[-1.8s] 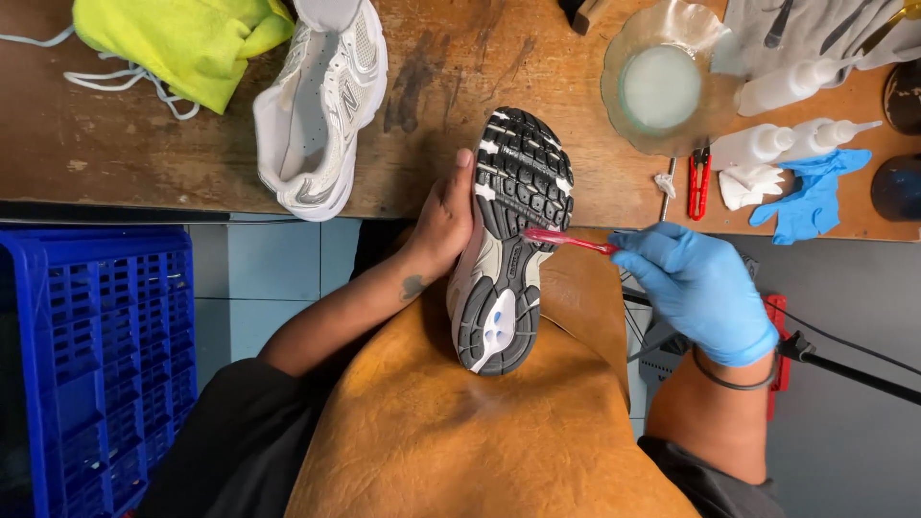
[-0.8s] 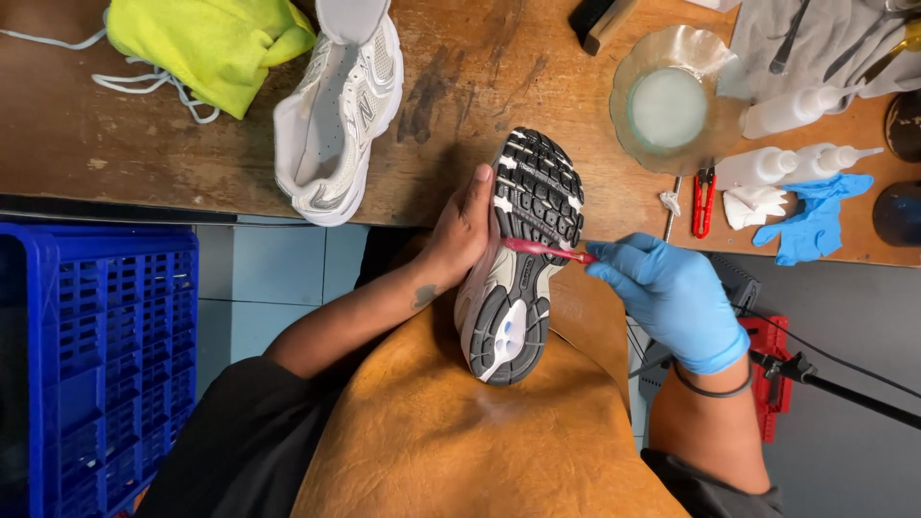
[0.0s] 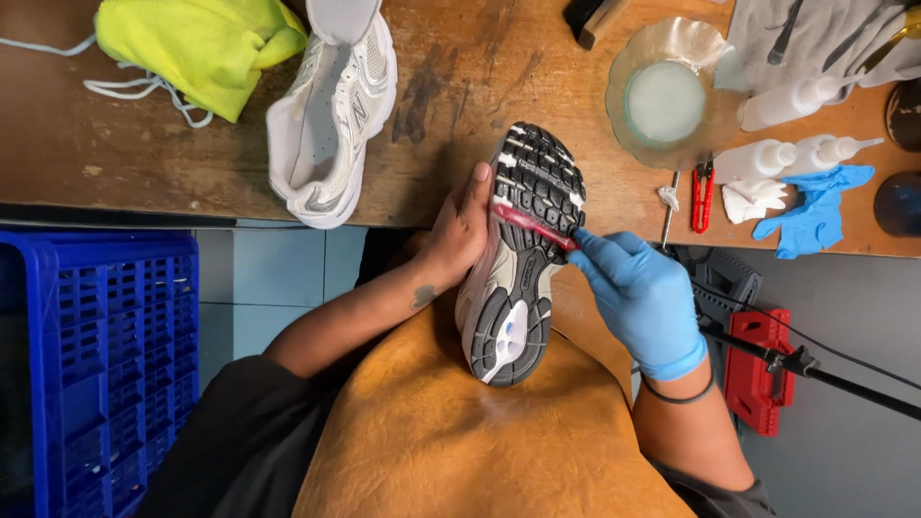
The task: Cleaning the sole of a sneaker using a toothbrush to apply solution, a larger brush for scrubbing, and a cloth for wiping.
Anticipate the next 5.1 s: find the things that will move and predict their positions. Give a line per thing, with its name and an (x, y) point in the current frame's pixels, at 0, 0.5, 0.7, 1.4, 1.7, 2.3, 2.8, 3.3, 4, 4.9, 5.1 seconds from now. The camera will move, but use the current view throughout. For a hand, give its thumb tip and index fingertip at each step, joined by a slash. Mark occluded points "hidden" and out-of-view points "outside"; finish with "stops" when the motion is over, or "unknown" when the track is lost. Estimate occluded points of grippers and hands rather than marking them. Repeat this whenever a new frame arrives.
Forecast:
red toothbrush: (555, 237) (579, 267) (570, 261) (591, 263) (606, 262) (601, 255) (611, 256) (583, 263) (551, 281) (551, 287) (543, 278)
left hand: (493, 160)/(519, 162) (493, 160)/(515, 156) (489, 168)/(519, 167) (481, 163)/(520, 177) (470, 162)/(504, 169) (458, 175)/(497, 158) (457, 177)/(498, 161) (469, 169)/(505, 173) (470, 178)/(501, 172) (487, 175)/(514, 167) (486, 178)/(514, 168)
right hand: (578, 256)/(577, 244) (604, 280)/(601, 272) (592, 278)/(588, 269) (613, 281)/(612, 269) (625, 275)/(623, 261) (621, 248)/(621, 249) (635, 250)/(633, 256) (614, 258)/(627, 265) (578, 286)/(577, 286) (577, 292)/(582, 291) (567, 283)/(571, 282)

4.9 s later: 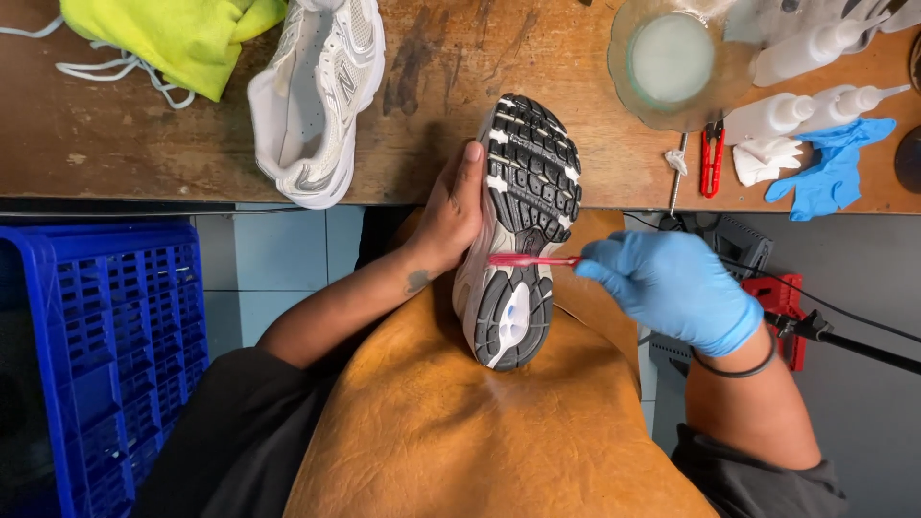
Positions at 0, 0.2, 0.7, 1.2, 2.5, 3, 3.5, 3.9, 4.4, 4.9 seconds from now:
white sneaker with black sole: (521, 229) (522, 228) (509, 223) (512, 225) (440, 123) (509, 185) (493, 241) (465, 266) (471, 209) (492, 227)
red toothbrush: (554, 260) (546, 251) (574, 247) (605, 258) (603, 192) (671, 65) (589, 87) (568, 113) (682, 128) (679, 120)
left hand: (483, 145)/(512, 136) (483, 148)/(512, 137) (456, 135)/(479, 138) (461, 145)/(483, 133) (364, 167)/(345, 146) (331, 241)/(434, 179) (424, 231)/(448, 260) (452, 101)/(518, 143) (468, 42)/(516, 71) (494, 55)/(547, 103)
right hand: (581, 265)/(587, 264) (571, 256)/(575, 255) (596, 249)/(597, 251) (622, 256)/(628, 259) (590, 184)/(564, 194) (624, 101)/(622, 110) (552, 117)/(542, 121) (552, 146)/(524, 131) (707, 156)/(696, 136) (692, 160)/(693, 129)

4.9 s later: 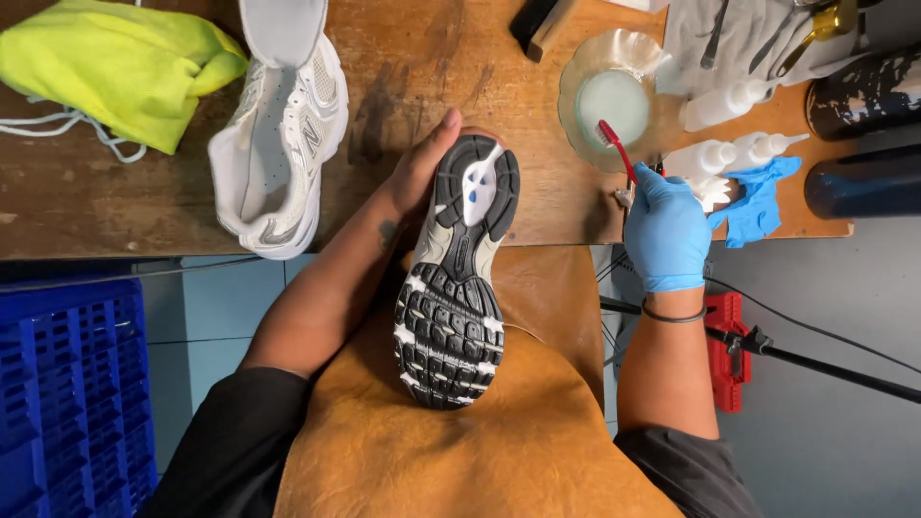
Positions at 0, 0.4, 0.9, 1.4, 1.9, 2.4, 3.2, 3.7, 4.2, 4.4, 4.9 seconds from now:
white sneaker with black sole: (458, 270) (460, 290) (460, 275) (462, 263) (470, 254) (467, 254) (461, 254) stops
red toothbrush: (625, 158) (639, 192) (531, 239) (541, 230) (553, 228) (528, 224) (529, 231) (530, 250) (526, 270) (520, 279) (515, 283)
left hand: (453, 109)/(505, 150) (457, 133)/(506, 171) (477, 119)/(478, 180) (494, 117)/(466, 165) (499, 112)/(530, 156) (492, 113)/(526, 159) (473, 105)/(528, 156) stops
right hand: (639, 194)/(637, 166) (659, 218)/(646, 239) (552, 232)/(555, 227) (563, 221)/(570, 213) (572, 218)/(585, 218) (548, 211)/(561, 219) (550, 212)/(564, 216) (551, 240)/(562, 240) (549, 271)/(558, 270) (545, 281)/(558, 274) (540, 284)/(550, 272)

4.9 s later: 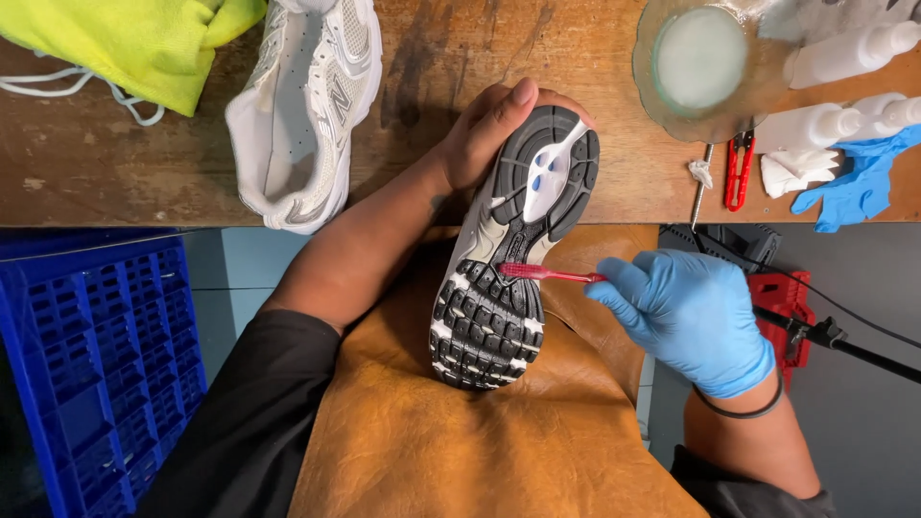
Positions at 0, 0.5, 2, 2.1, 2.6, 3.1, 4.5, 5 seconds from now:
red toothbrush: (570, 276) (581, 265) (572, 256) (564, 281) (619, 221) (635, 187) (717, 113) (700, 120)
left hand: (538, 79)/(596, 128) (531, 79)/(593, 125) (528, 83)/(589, 125) (528, 85)/(587, 125) (526, 76)/(589, 123) (529, 69)/(591, 120) (584, 65)/(545, 132) (576, 71)/(540, 137)
right hand: (600, 280)/(612, 265) (628, 269)/(605, 244) (653, 279)/(599, 252) (646, 290)/(589, 266) (681, 237)/(647, 214) (665, 211)/(653, 189) (745, 133)/(742, 133) (727, 149)/(725, 146)

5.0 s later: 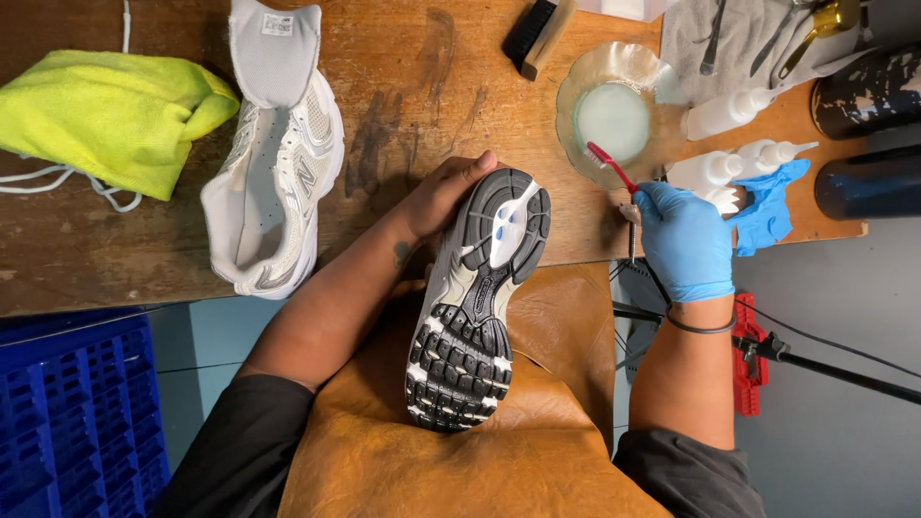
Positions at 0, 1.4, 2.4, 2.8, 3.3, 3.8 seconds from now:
red toothbrush: (623, 176) (556, 148) (525, 200) (538, 160) (521, 201) (507, 227)
left hand: (505, 148)/(484, 201) (500, 158)/(492, 206) (505, 164)/(502, 212) (505, 165)/(495, 212) (502, 170)/(504, 198) (498, 171)/(509, 198)
right hand: (649, 198)/(648, 195) (574, 100)/(611, 134) (546, 126)/(588, 161) (532, 101)/(587, 122) (509, 125)/(567, 136) (506, 141)/(555, 155)

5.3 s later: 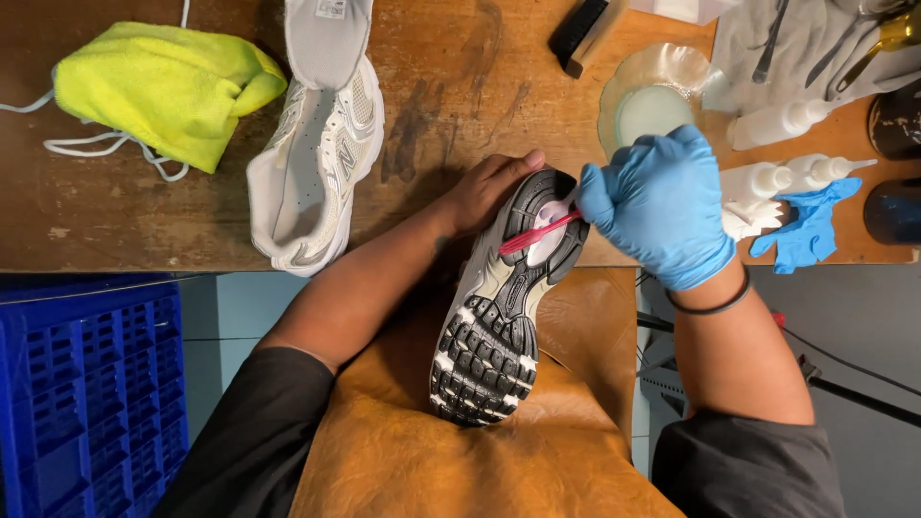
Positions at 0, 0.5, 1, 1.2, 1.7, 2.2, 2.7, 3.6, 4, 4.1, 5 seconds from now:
red toothbrush: (557, 224) (576, 216) (581, 210) (571, 227) (559, 236) (552, 226) (561, 204) (564, 211) (600, 176) (568, 202) (597, 182)
left hand: (544, 149)/(539, 199) (538, 150)/(530, 201) (538, 153)/(526, 202) (540, 151)/(527, 202) (541, 152)/(528, 203) (543, 155)/(527, 204) (544, 146)/(530, 196) (548, 146)/(529, 198) (535, 153)/(518, 200) stops
right hand: (583, 165)/(627, 203) (604, 167)/(640, 213) (614, 163)/(648, 205) (608, 166)/(639, 208) (603, 170)/(631, 212) (592, 157)/(626, 200) (611, 165)/(637, 212) (618, 180)/(630, 233) (636, 153)/(648, 206) (616, 168)/(632, 215) (627, 145)/(645, 189)

